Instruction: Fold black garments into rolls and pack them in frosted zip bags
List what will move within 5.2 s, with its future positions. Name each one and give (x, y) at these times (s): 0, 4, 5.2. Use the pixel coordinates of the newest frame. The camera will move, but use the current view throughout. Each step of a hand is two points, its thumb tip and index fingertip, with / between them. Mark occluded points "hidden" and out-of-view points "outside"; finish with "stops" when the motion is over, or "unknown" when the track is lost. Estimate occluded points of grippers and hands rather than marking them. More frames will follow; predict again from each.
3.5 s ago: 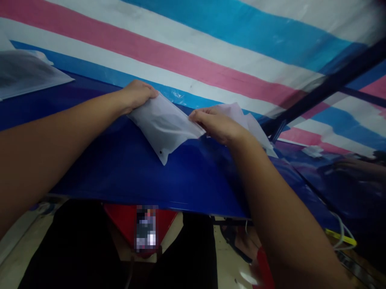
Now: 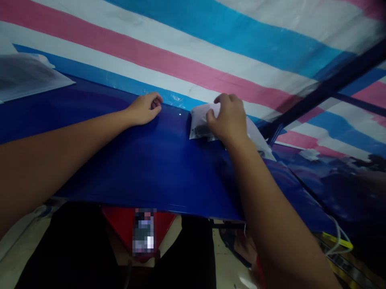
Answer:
frosted zip bag with rolled garment: (205, 120) (215, 112) (215, 112)
frosted zip bag: (28, 76) (99, 71) (181, 110)
left hand: (160, 109)/(163, 106) (105, 67)/(104, 78) (180, 122)/(182, 122)
right hand: (212, 112)/(211, 102) (179, 113)/(189, 122) (183, 118)/(189, 115)

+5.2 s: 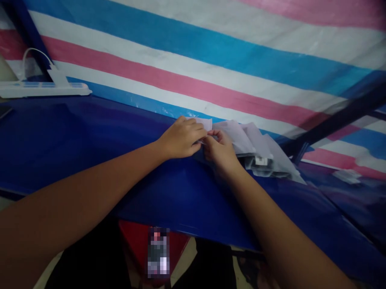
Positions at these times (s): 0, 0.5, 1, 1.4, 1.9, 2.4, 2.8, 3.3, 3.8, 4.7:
frosted zip bag: (198, 128) (197, 129) (200, 134) (201, 154) (207, 174) (208, 177) (209, 181) (207, 181) (207, 178) (201, 175)
left hand: (198, 141)/(200, 140) (200, 139)/(202, 138) (205, 145)/(200, 150) (222, 180)/(211, 183) (236, 205)/(220, 213) (245, 196)/(225, 199) (227, 163)/(214, 172) (225, 163)/(211, 172) (215, 158)/(205, 165) (204, 151)/(201, 157)
right hand: (201, 137)/(207, 133) (203, 135)/(208, 135) (208, 139)/(212, 135) (213, 138)/(214, 137) (212, 136)/(213, 138) (209, 130)/(217, 143) (209, 133)/(214, 140) (211, 134)/(215, 143) (208, 149)/(218, 152) (203, 149)/(206, 154)

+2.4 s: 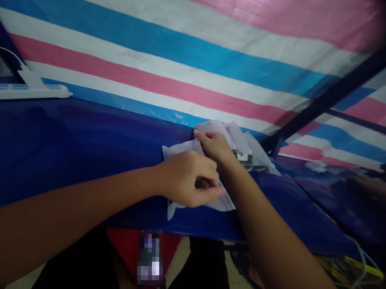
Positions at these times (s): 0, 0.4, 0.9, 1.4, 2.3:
left hand: (225, 190)/(207, 195) (210, 160)/(198, 169) (207, 160)/(196, 169) (199, 157)/(190, 164) (190, 150)/(188, 156)
right hand: (194, 130)/(201, 142) (194, 132)/(199, 139) (197, 133)/(201, 142) (193, 148)/(202, 150) (188, 148)/(191, 153)

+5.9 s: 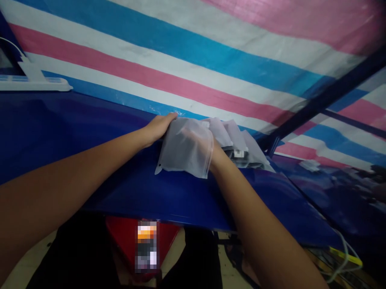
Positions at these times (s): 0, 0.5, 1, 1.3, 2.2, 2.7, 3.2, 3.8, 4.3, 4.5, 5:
frosted zip bag: (185, 148) (179, 143) (152, 129) (123, 122) stops
black garment: (180, 144) (181, 143) (199, 129) (192, 131) (177, 141) (174, 145) (174, 148) (176, 169) (173, 176) (174, 176) (171, 179)
left hand: (177, 113)/(175, 126) (165, 113)/(166, 124) (146, 105)/(139, 110) (160, 100)/(159, 105) (186, 117)/(189, 130) (171, 114)/(178, 127) unknown
right hand: (181, 130)/(181, 129) (179, 131)/(183, 132) (204, 120)/(209, 121) (198, 121)/(201, 121) (192, 120)/(183, 127) (181, 129)/(176, 134) (176, 133)/(175, 131) (177, 148)/(174, 138) (181, 168)/(174, 145) (178, 163)/(172, 142) (179, 156)/(179, 144)

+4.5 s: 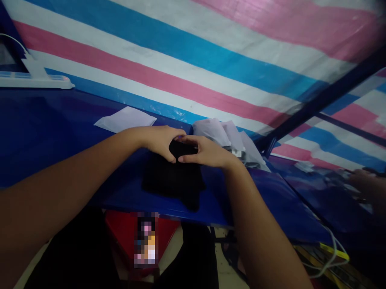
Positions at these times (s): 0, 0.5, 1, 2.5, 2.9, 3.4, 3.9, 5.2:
black garment: (174, 173) (170, 176) (172, 175) (172, 175) (173, 175) (173, 174) (172, 173) (169, 189)
left hand: (175, 161)/(187, 142) (176, 154)/(189, 137) (176, 153)/(188, 143) (176, 152)/(187, 144) (176, 151)/(188, 142) (177, 151)/(189, 138) (174, 142)/(183, 130) (171, 137)/(179, 129)

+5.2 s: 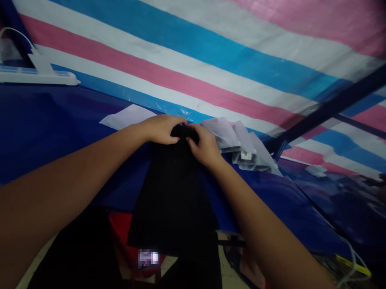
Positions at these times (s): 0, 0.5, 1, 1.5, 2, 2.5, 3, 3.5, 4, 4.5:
left hand: (178, 137)/(186, 128) (183, 128)/(188, 122) (184, 127)/(193, 119) (188, 121)/(194, 117) (180, 124)/(185, 119) (175, 124)/(183, 118) (175, 128)/(176, 126) (175, 130)/(181, 123) (174, 124)/(182, 120) (179, 127)/(185, 123)
right hand: (189, 139)/(184, 127) (195, 127)/(191, 125) (196, 124)/(191, 125) (190, 128)/(190, 119) (185, 131)/(181, 123) (188, 124)/(181, 120) (182, 128)/(180, 122) (182, 128)/(174, 122) (186, 127)/(179, 124) (186, 126)/(179, 127)

